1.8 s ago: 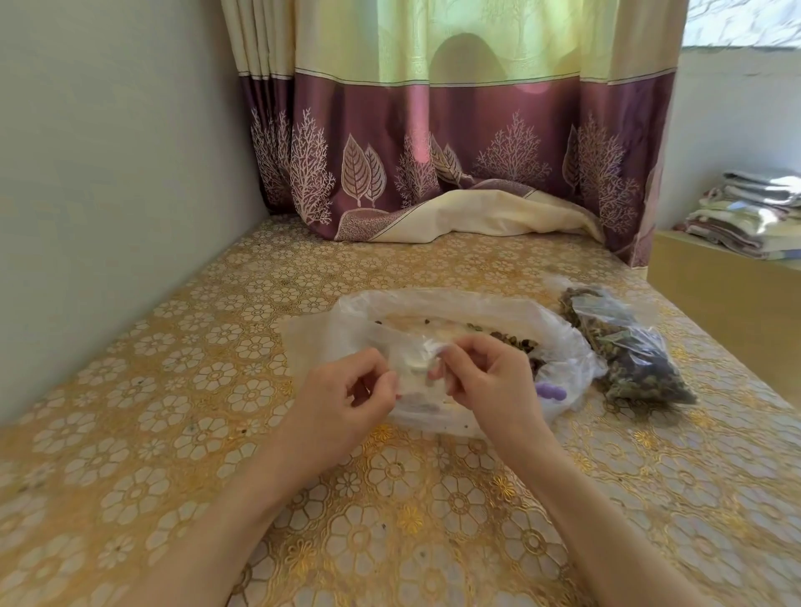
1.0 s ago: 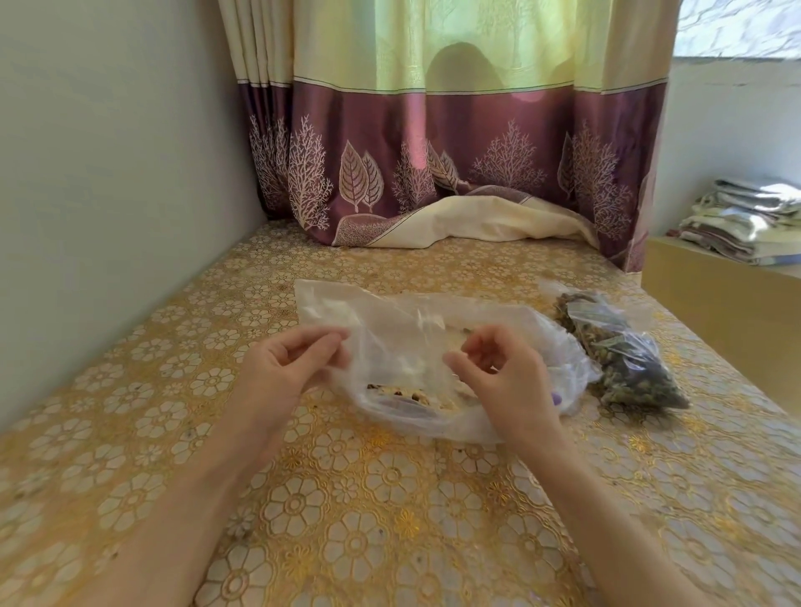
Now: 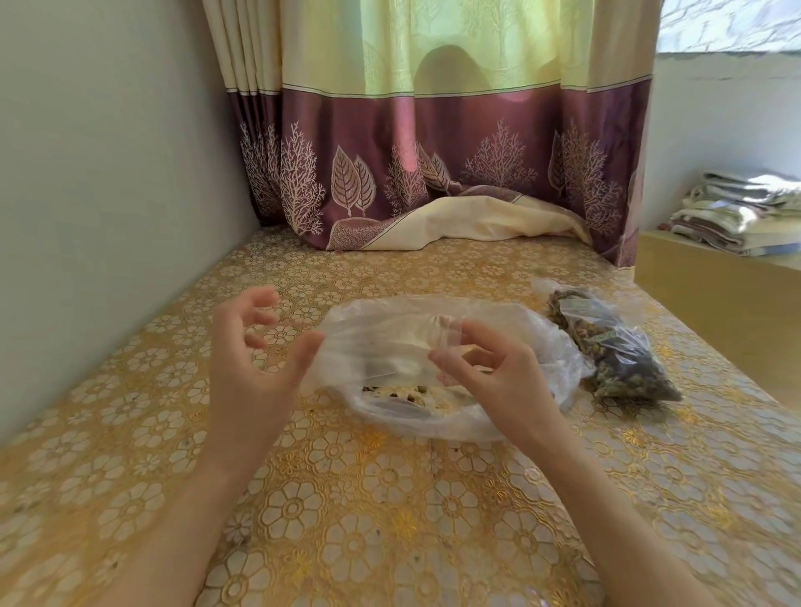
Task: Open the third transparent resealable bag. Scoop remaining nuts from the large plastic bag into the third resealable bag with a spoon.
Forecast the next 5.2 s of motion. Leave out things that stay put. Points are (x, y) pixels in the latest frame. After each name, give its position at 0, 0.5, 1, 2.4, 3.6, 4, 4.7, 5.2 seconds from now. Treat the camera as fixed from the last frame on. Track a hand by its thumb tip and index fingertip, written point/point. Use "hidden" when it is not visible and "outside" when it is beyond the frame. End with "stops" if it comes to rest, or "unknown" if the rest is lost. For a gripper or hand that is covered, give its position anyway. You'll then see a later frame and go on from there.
small transparent resealable bag: (382, 350) (374, 374) (383, 379) (357, 375) (377, 401) (353, 378) (334, 369) (327, 362)
metal spoon with purple handle: (537, 395) (537, 395) (537, 395) (559, 375) (562, 367) (562, 367) (456, 328) (523, 336)
left hand: (321, 323)/(280, 287) (395, 402)/(393, 329) (393, 399)/(400, 344) (387, 396)/(382, 338) (416, 429)/(421, 365) (397, 396)/(381, 335) (384, 373)/(344, 314) (367, 370)/(333, 312)
right hand: (432, 351)/(431, 320) (390, 387)/(392, 343) (412, 368)/(403, 344) (596, 338)/(578, 370) (597, 354)/(579, 362) (598, 357)/(581, 364) (505, 313)/(483, 308) (573, 292)/(544, 323)

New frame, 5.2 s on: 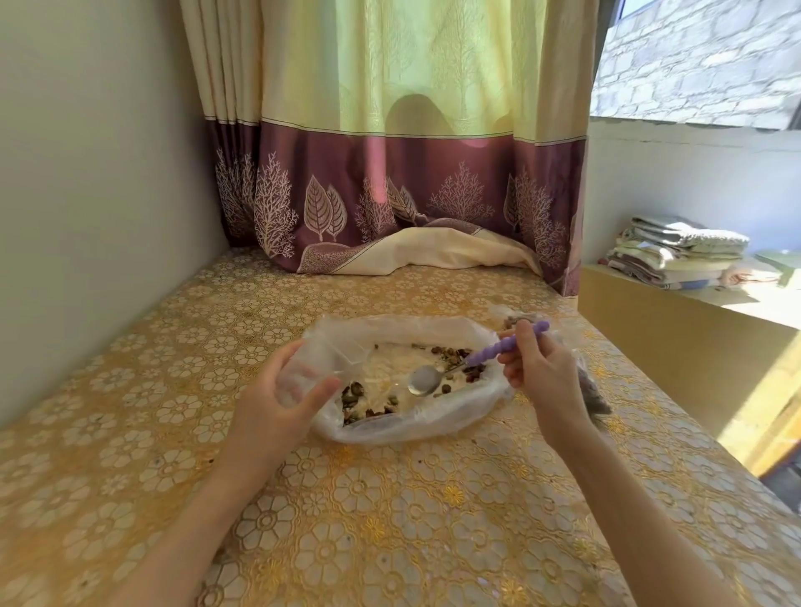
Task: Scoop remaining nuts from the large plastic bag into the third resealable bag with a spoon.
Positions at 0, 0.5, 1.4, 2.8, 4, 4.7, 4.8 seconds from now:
small transparent resealable bag: (304, 379) (302, 379) (298, 383) (276, 368) (288, 364) stops
metal spoon with purple handle: (479, 357) (464, 369) (443, 375) (431, 309) (419, 352) (379, 340) (376, 339)
left hand: (343, 386)/(309, 333) (339, 377)/(309, 337) (345, 384)/(312, 340) (306, 361)/(282, 327) (327, 367)/(300, 330) (333, 369)/(311, 334) (336, 365)/(311, 331)
right hand: (520, 319)/(497, 345) (499, 323)/(481, 353) (485, 343)/(467, 366) (479, 278)/(455, 303) (456, 338)/(440, 349) (419, 329)/(397, 330) (416, 334)/(395, 329)

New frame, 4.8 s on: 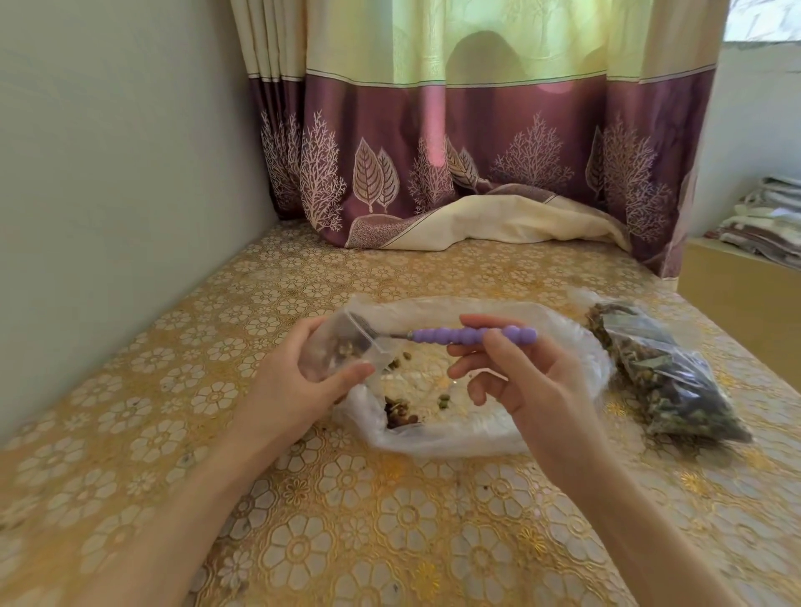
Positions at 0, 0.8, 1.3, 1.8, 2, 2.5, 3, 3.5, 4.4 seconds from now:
small transparent resealable bag: (328, 363) (269, 341) (293, 353) (311, 360) (331, 368) (339, 373) (310, 362) (303, 360) (302, 358)
metal spoon with purple handle: (436, 335) (515, 363) (467, 375) (481, 366) (507, 344) (438, 358) (458, 302) (464, 348) (451, 349)
left hand: (383, 365)/(355, 319) (273, 292)/(289, 300) (301, 307)/(308, 307) (350, 339)/(334, 318) (373, 370)/(353, 334) (379, 372)/(362, 343) (318, 312)/(328, 310) (302, 303)/(313, 303) (300, 301)/(309, 308)
right hand: (490, 332)/(459, 323) (564, 302)/(535, 334) (501, 328)/(486, 363) (528, 335)/(509, 359) (563, 315)/(538, 340) (486, 335)/(460, 349) (525, 312)/(494, 304) (485, 342)/(464, 349) (479, 341)/(451, 357)

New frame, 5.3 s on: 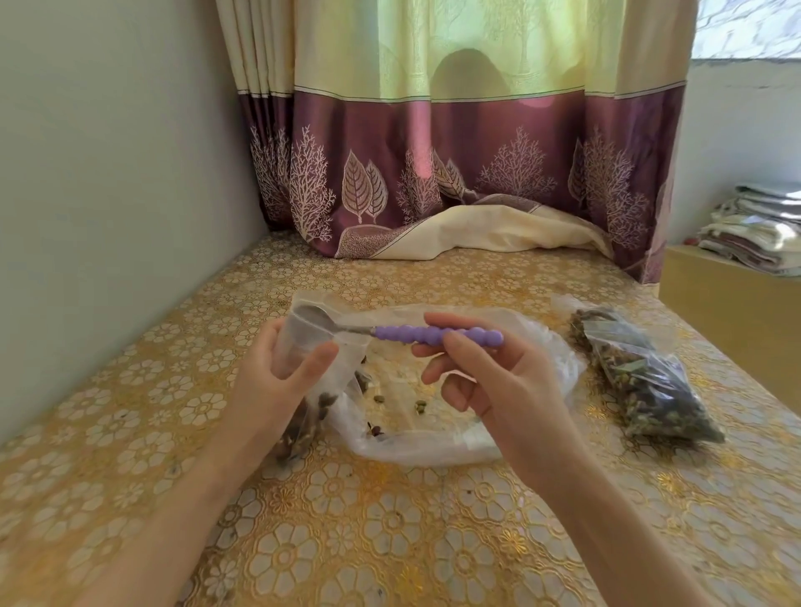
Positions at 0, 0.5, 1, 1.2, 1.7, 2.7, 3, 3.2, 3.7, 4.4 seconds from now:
metal spoon with purple handle: (398, 333) (478, 327) (506, 359) (489, 367) (504, 365) (414, 377) (440, 371) (462, 352) (432, 327) (493, 351)
left hand: (336, 347)/(324, 325) (302, 333)/(297, 311) (301, 331)/(300, 311) (300, 328)/(300, 313) (296, 326)/(296, 320) (306, 325)/(313, 314) (303, 329)/(305, 314) (328, 344)/(316, 330) (344, 356)/(335, 333) (324, 343)/(323, 333)
right hand: (445, 339)/(424, 324) (529, 301)/(499, 321) (537, 308)/(515, 349) (525, 313)/(504, 349) (547, 314)/(522, 350) (440, 351)/(419, 383) (478, 353)/(462, 373) (503, 340)/(489, 353) (485, 307)/(456, 325) (542, 301)/(514, 330)

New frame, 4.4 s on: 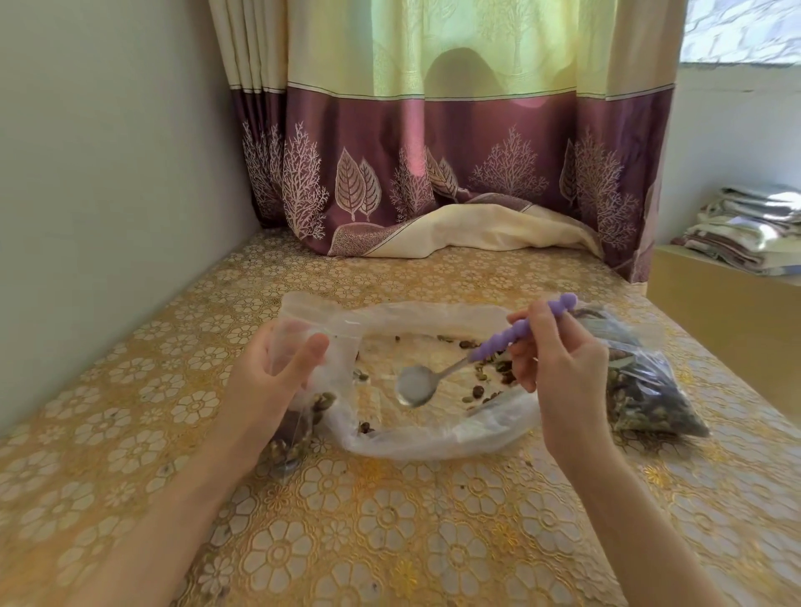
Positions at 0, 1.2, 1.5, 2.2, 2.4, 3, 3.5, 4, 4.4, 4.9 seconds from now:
small transparent resealable bag: (308, 379) (305, 380) (295, 375) (309, 380) (313, 380) (318, 382) (327, 385) (327, 385) (326, 387) (323, 391)
metal spoon with purple handle: (487, 348) (425, 380) (450, 358) (415, 333) (419, 329) (547, 355) (558, 352) (547, 355) (523, 334) (431, 351)
left hand: (319, 340)/(317, 330) (316, 338)/(319, 331) (317, 337)/(307, 325) (346, 358)/(335, 339) (344, 356)/(333, 339) (354, 366)/(343, 345) (359, 367)/(355, 363) (353, 367)/(354, 366) (363, 371)/(361, 370) (363, 375)/(358, 358)
right hand: (535, 298)/(507, 328) (458, 351)/(439, 376) (495, 337)/(479, 356) (466, 326)/(442, 319) (472, 328)/(449, 314) (588, 330)/(547, 358) (604, 326)/(564, 351) (585, 345)/(546, 352) (560, 324)/(535, 335) (478, 327)/(449, 338)

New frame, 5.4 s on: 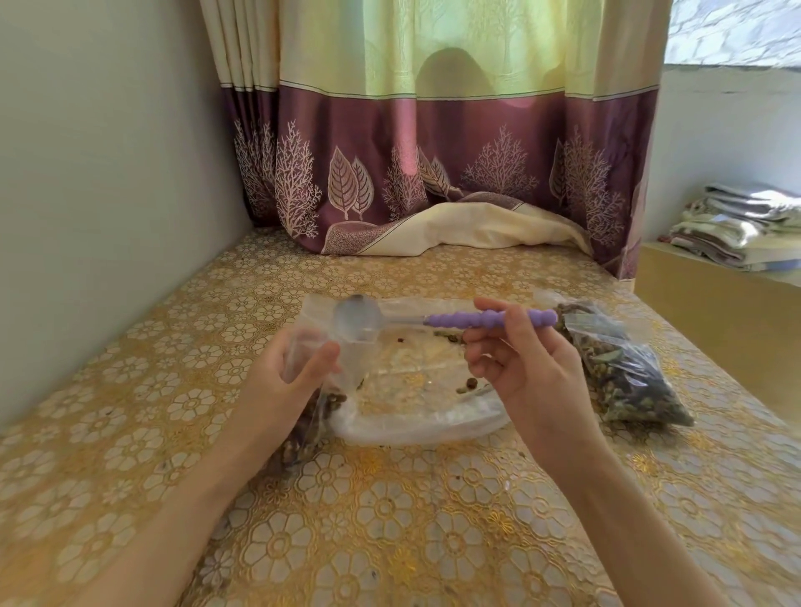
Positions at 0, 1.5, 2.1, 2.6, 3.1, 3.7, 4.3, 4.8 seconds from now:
small transparent resealable bag: (315, 379) (324, 391) (324, 392) (325, 390) (325, 393) (330, 389) stops
metal spoon with purple handle: (447, 320) (552, 394) (552, 391) (513, 348) (425, 363) (518, 396) (560, 383) (558, 384)
left hand: (335, 349)/(335, 338) (357, 376)/(357, 369) (354, 373)/(356, 368) (363, 384)/(350, 365) (372, 393)/(349, 354) (372, 396)/(359, 358) (370, 394)/(356, 365) (371, 391)/(359, 366)
right hand: (510, 309)/(471, 307) (595, 369)/(554, 394) (586, 382)/(555, 385) (567, 332)/(534, 344) (469, 362)/(449, 352) (560, 378)/(527, 402) (591, 367)/(556, 379) (590, 383)/(563, 382)

